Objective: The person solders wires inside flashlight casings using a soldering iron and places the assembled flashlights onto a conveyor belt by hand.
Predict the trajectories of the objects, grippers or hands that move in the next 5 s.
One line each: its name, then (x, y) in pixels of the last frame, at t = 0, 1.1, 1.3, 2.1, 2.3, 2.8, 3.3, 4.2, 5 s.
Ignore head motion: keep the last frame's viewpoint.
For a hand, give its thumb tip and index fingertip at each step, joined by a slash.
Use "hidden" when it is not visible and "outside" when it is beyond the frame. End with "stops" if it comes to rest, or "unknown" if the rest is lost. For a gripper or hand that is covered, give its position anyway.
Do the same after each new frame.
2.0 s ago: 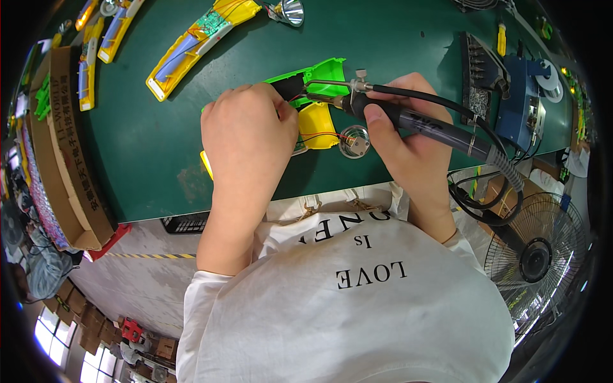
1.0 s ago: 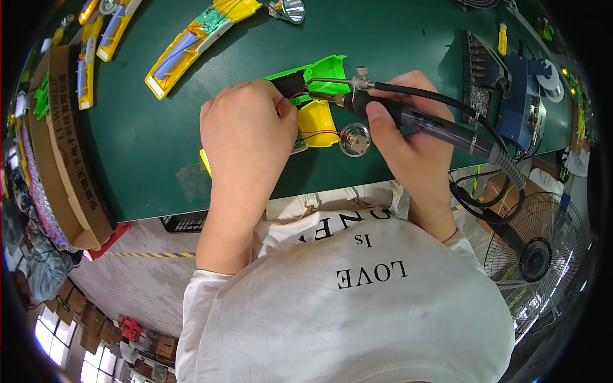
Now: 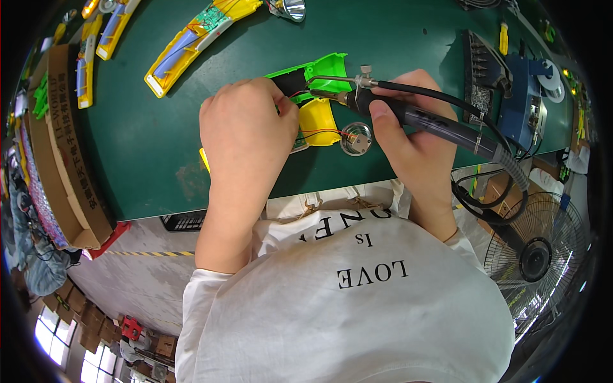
soldering iron with solder feed tube: (410, 115) (471, 114) (483, 119) (486, 143) (484, 147) (437, 153) (436, 163) (444, 150) (454, 130)
green flashlight cover: (297, 79) (290, 84) (286, 90) (276, 141) (274, 142) outside hidden hidden hidden
yellow flashlight body with reflector: (299, 130) (299, 130) (299, 130) (288, 151) (300, 135) outside outside hidden hidden
yellow flashlight body with reflector: hidden hidden hidden hidden hidden outside outside outside (324, 151)
left hand: (280, 105)/(271, 100) (262, 86)/(256, 69) (260, 99)/(258, 74) (269, 161)/(272, 119) (275, 168)/(270, 127) unknown
right hand: (372, 109)/(374, 94) (454, 105)/(458, 94) (470, 110)/(473, 99) (475, 131)/(481, 125) (475, 136)/(481, 129) (424, 148)/(427, 141) (420, 159)/(428, 150) (438, 143)/(440, 138) (452, 120)/(449, 114)

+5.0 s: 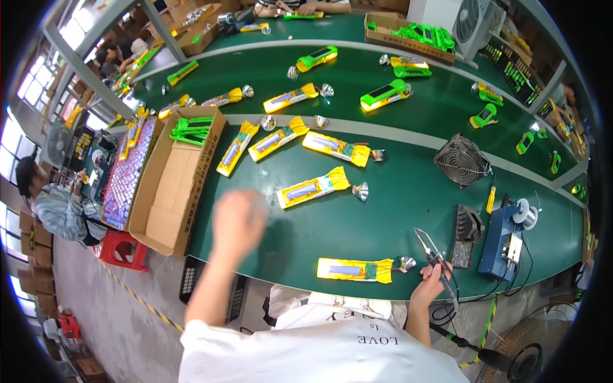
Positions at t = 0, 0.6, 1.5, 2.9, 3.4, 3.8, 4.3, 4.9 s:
soldering iron with solder feed tube: (441, 271) (435, 273) (438, 274) (440, 274) (440, 270) (440, 271) (440, 270) (416, 250)
yellow flashlight body with reflector: (355, 270) (355, 270) (355, 270) (326, 271) (341, 274) (352, 278) (333, 278) (333, 278)
green flashlight cover: hidden (175, 137) (352, 252) (357, 249) stops
left hand: (258, 210)/(256, 195) (174, 153)/(169, 155) (336, 242)/(340, 238) (385, 280)/(389, 275) (374, 281)/(377, 276) (376, 277)/(383, 271) (369, 284)/(370, 278) (326, 256)/(324, 255)
right hand: (439, 264)/(439, 261) (433, 265)/(433, 263) (437, 266)/(438, 262) (438, 264)/(438, 260) (439, 265)/(441, 261) (440, 265)/(442, 261) (440, 265)/(442, 260) (403, 249)/(406, 243)

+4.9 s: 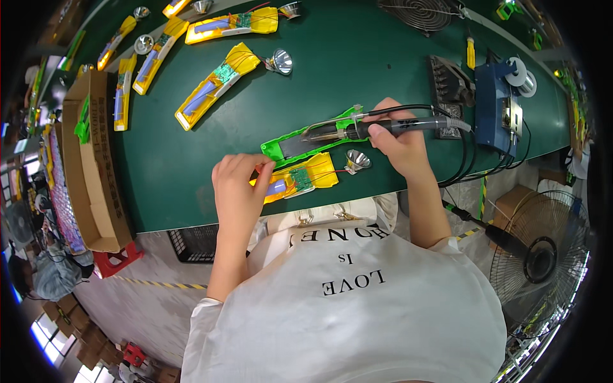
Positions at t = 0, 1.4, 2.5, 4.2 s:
soldering iron with solder feed tube: (388, 126) (390, 126) (365, 129) (369, 129)
right hand: (369, 128)/(371, 118) (366, 125)/(369, 121) (338, 134)/(343, 130) (346, 132)/(349, 126)

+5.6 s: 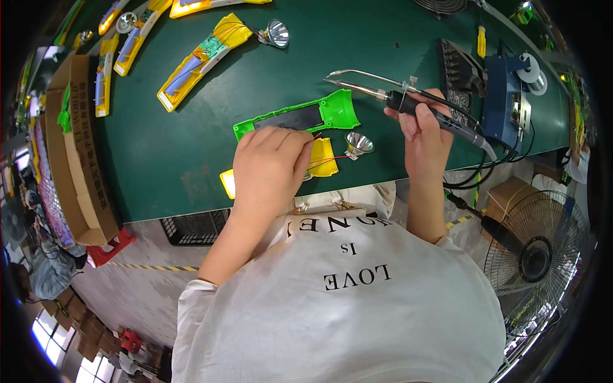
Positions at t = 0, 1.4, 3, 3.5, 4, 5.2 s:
soldering iron with solder feed tube: (426, 112) (400, 134) (395, 134) (396, 134) (397, 135) (436, 120)
green flashlight cover: (295, 117) (295, 117) (295, 117) (295, 117) (295, 117) (302, 130)
left hand: (306, 146)/(307, 141) (290, 139)/(293, 134) (289, 139)/(291, 137) (290, 139)/(291, 139) (291, 139)/(291, 139) (271, 141)/(274, 123)
right hand: (415, 104)/(412, 96) (362, 128)/(376, 125) (363, 131)/(365, 125) (362, 129)/(369, 125) (364, 132)/(366, 124) (429, 110)/(428, 106)

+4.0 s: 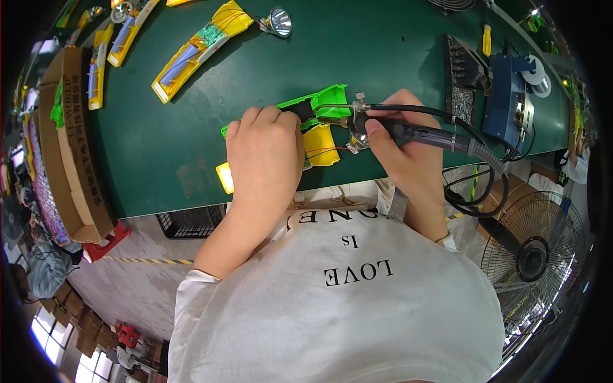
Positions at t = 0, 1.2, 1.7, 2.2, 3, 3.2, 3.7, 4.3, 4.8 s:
soldering iron with solder feed tube: (402, 130) (440, 116) (439, 113) (433, 114) (429, 126) (427, 131) (432, 125) (489, 177) (462, 157)
yellow flashlight body with reflector: (308, 149) (308, 149) (311, 163) (289, 149) hidden outside outside stops
green flashlight cover: (292, 108) (295, 123) (283, 164) (283, 167) hidden outside outside stops
yellow flashlight body with reflector: hidden hidden outside outside outside outside outside (324, 134) (314, 155)
green flashlight cover: hidden hidden hidden hidden hidden hidden hidden (33, 109) (46, 107)
left hand: (291, 131)/(291, 132) (270, 133)/(273, 114) (277, 183)/(276, 150) (279, 183)/(282, 153) unknown
right hand: (368, 126)/(371, 118) (433, 105)/(432, 101) (434, 102)/(432, 98) (428, 103)/(429, 102) (416, 117)/(421, 113) (415, 122)/(419, 116) (421, 117)/(426, 113) (494, 182)/(487, 161) (470, 156)/(461, 144)

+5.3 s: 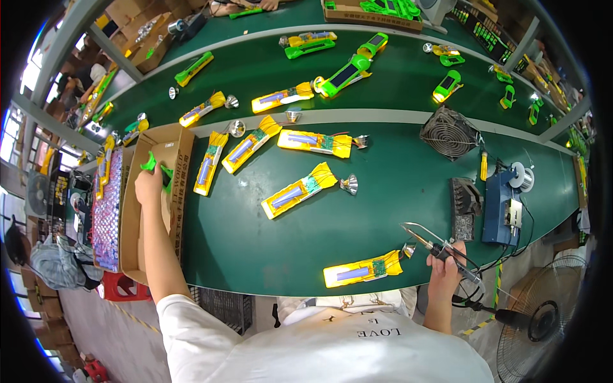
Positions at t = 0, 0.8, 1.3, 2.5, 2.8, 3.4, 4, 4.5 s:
soldering iron with solder feed tube: (450, 260) (473, 265) (478, 267) (423, 242) (401, 245) (395, 245) stops
yellow flashlight body with reflector: (364, 271) (364, 271) (384, 272) (350, 273) stops
green flashlight cover: (153, 169) (356, 247) stops
left hand: (158, 163)/(152, 175) (340, 244)/(343, 239) (403, 262)/(407, 246) (323, 265)/(323, 263) stops
right hand: (449, 255)/(449, 252) (476, 261)/(474, 255) (484, 263)/(480, 256) (413, 241)/(411, 231) (383, 248)/(384, 242) (376, 249)/(378, 244) stops

